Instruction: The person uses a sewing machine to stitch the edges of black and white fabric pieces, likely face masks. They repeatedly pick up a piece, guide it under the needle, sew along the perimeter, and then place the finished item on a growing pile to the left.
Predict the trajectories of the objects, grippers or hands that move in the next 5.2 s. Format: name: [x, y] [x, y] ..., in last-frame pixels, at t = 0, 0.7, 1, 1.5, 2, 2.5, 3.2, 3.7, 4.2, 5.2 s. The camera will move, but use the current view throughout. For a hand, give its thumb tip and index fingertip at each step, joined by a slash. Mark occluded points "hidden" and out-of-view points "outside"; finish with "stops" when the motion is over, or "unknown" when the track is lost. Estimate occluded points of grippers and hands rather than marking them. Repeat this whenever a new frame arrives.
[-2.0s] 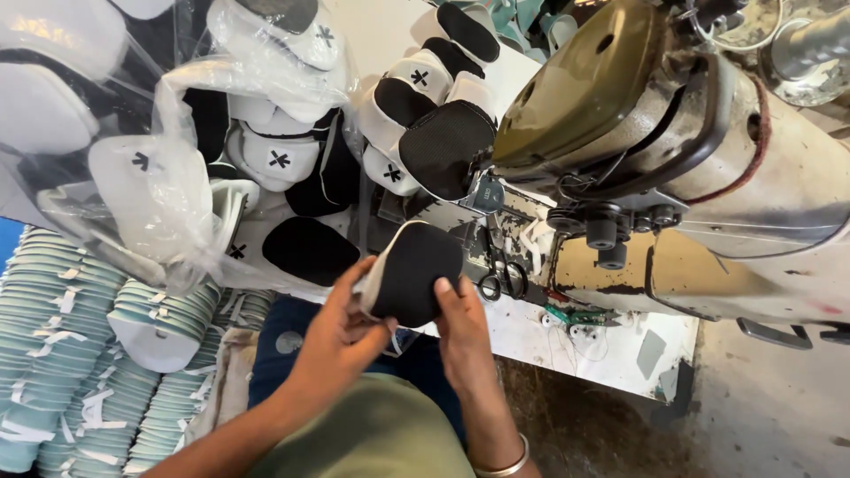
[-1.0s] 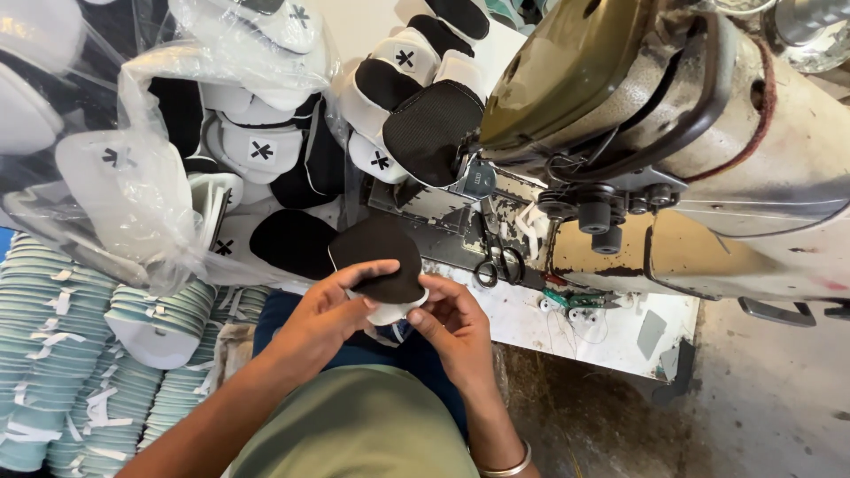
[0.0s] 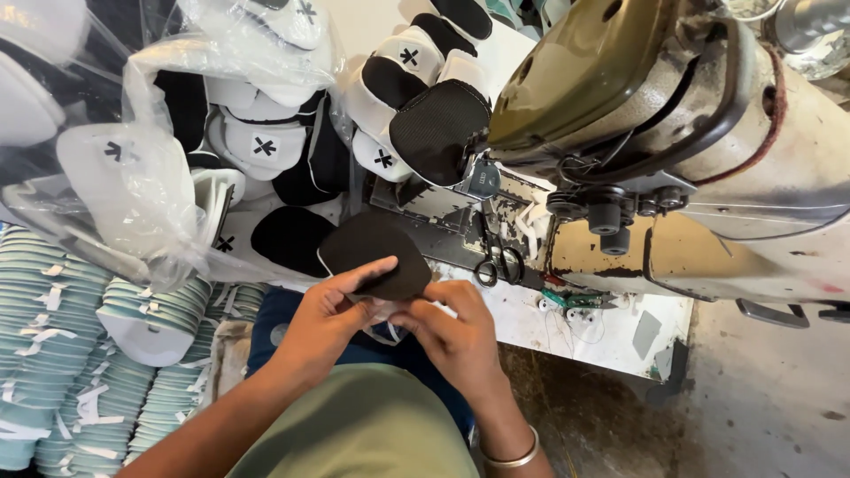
black and white fabric piece: [376, 259] [364, 269] [358, 266] [371, 262] [380, 292] [385, 291] [431, 271] [437, 195] [442, 181] [426, 152]
left hand: [379, 299]/[393, 264] [370, 306]/[378, 270] [356, 307]/[368, 280] [382, 318]/[384, 299] [366, 335]/[365, 335] [369, 295]/[386, 280] [444, 317]/[459, 275] [452, 238]/[460, 184] [447, 225]/[463, 173] [423, 185]/[413, 152]
right hand: [399, 325]/[405, 310] [404, 322]/[409, 311] [506, 243]/[542, 221] [413, 319]/[419, 302] [445, 301]/[435, 288] [404, 331]/[416, 310] [469, 277]/[467, 268] [478, 200]/[502, 216] [467, 225]/[491, 231] [470, 201]/[497, 217]

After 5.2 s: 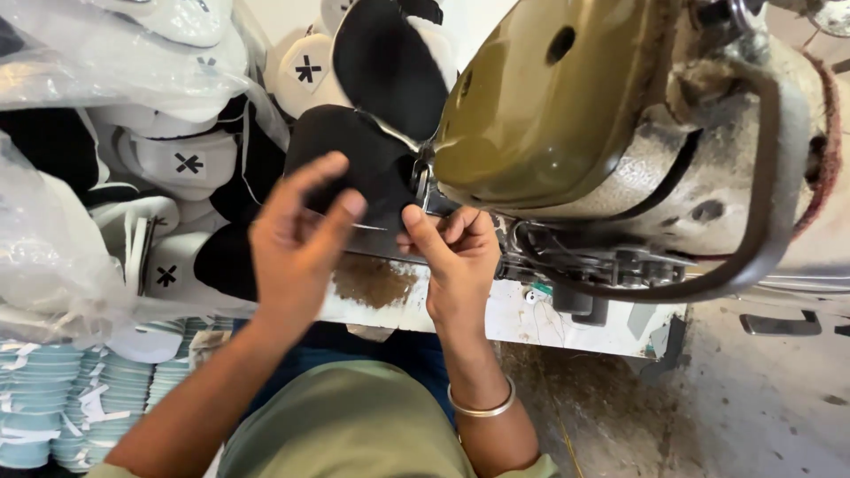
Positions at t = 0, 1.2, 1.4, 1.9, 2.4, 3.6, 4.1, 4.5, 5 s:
black and white fabric piece: [352, 166] [368, 154] [379, 142] [375, 122] stops
black and white fabric piece: [226, 262] [226, 262] [226, 262] [248, 267] [285, 293] [357, 284] [365, 291] [370, 250] [374, 199]
left hand: [353, 207]/[337, 166] [393, 219]/[388, 169] [388, 205]/[391, 160] [268, 304]/[225, 227] [229, 308]/[211, 240] [349, 326]/[372, 275] [379, 348]/[393, 306] [408, 304]/[399, 244] [401, 249]/[397, 173]
right hand: [415, 219]/[450, 233] [732, 307]/[754, 335] [673, 289]/[705, 313] [515, 285]/[533, 291] [325, 360]/[357, 290] [387, 337]/[392, 292] [407, 316]/[407, 283] [413, 240]/[417, 223] [432, 194]/[462, 222]

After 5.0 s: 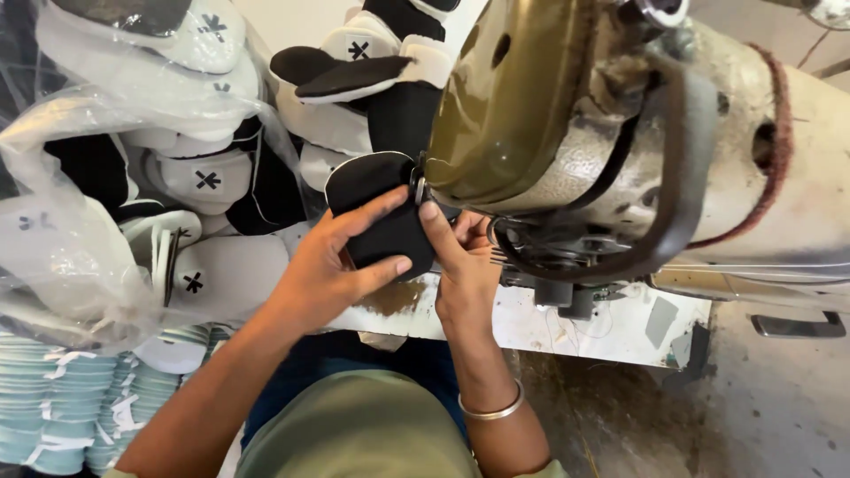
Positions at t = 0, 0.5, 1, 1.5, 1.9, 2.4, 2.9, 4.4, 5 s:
black and white fabric piece: [380, 215] [381, 205] [385, 168] [352, 200] [359, 195] [372, 214] [374, 160] [350, 168] [350, 168]
left hand: [403, 264]/[399, 191] [389, 261]/[402, 181] [391, 236]/[420, 151] [404, 262]/[384, 202] [348, 217]/[337, 181] [391, 272]/[380, 238] [385, 216]/[378, 166] [286, 354]/[301, 318] [279, 352]/[231, 279]
right hand: [435, 211]/[464, 237] [421, 246]/[449, 256] [423, 231]/[454, 250] [429, 228]/[460, 247] [429, 224]/[462, 248] [424, 232]/[457, 252] [698, 299]/[758, 341] [328, 378]/[331, 337] [367, 360]/[382, 325]

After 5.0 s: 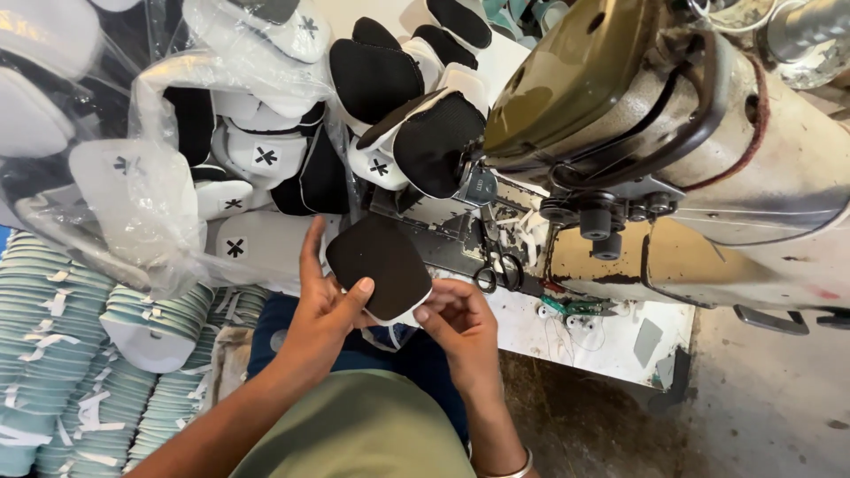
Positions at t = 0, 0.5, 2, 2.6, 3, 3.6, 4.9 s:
black and white fabric piece: [379, 267] [376, 266] [383, 301] [385, 290] [381, 304] [406, 308] [442, 191]
left hand: [365, 282]/[329, 222] [375, 295]/[391, 273] [384, 346]/[388, 328] [379, 337]/[389, 311] [367, 348]/[374, 336] [413, 340]/[429, 304] [448, 231]/[464, 175]
right hand: [420, 311]/[435, 284] [401, 322]/[409, 313] [448, 292]/[456, 289] [426, 322]/[429, 308] [467, 278]/[457, 274] [444, 308]/[436, 298] [466, 233]/[488, 238]

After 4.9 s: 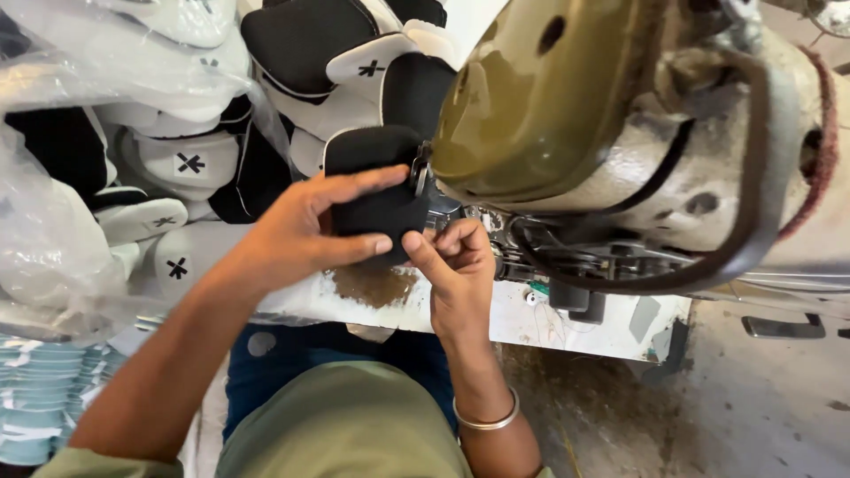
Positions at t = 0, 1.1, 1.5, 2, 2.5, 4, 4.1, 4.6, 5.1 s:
black and white fabric piece: [376, 194] [343, 174] [363, 201] [373, 148] [358, 136] stops
black and white fabric piece: [141, 219] [141, 219] [141, 219] [141, 219] [141, 219] [326, 280] [316, 266] stops
left hand: [384, 248]/[401, 173] [335, 203]/[322, 156] [384, 260]/[381, 226] [396, 212]/[392, 161] [215, 232]/[208, 204] [299, 345]/[321, 294] [291, 331]/[305, 278] [292, 332]/[301, 271] [283, 334]/[295, 269]
right hand: [414, 241]/[443, 244] [414, 212]/[447, 235] [416, 225]/[446, 242] [698, 289]/[703, 319] [725, 343]/[747, 350] [352, 343]/[345, 329] [348, 352]/[364, 325] [339, 348]/[354, 334] [331, 355]/[344, 344]

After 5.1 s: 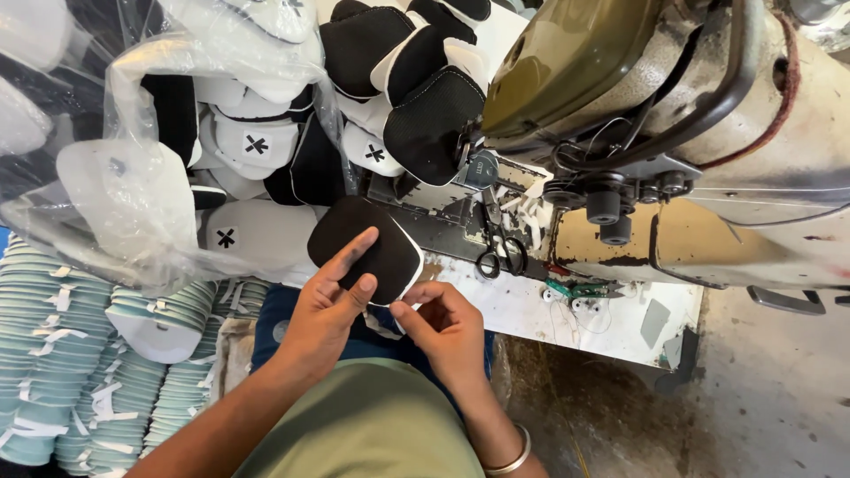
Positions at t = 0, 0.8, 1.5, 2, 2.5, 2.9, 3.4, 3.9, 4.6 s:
black and white fabric piece: [365, 250] [366, 250] [350, 253] [364, 272] [392, 279] [417, 254] [412, 199] [426, 181] [395, 186]
left hand: [370, 279]/[373, 234] [380, 290]/[377, 239] [356, 281]/[364, 243] [384, 310]/[389, 268] [413, 325]/[427, 272] [468, 276]/[466, 220] [450, 218]/[460, 156] [448, 199]/[473, 137] [431, 200]/[427, 165]
right hand: [399, 309]/[408, 302] [395, 311]/[397, 307] [492, 254]/[513, 235] [421, 314]/[423, 298] [454, 281]/[445, 268] [480, 225]/[479, 218] [467, 208]/[492, 208] [470, 205]/[489, 217] [469, 196]/[497, 215]

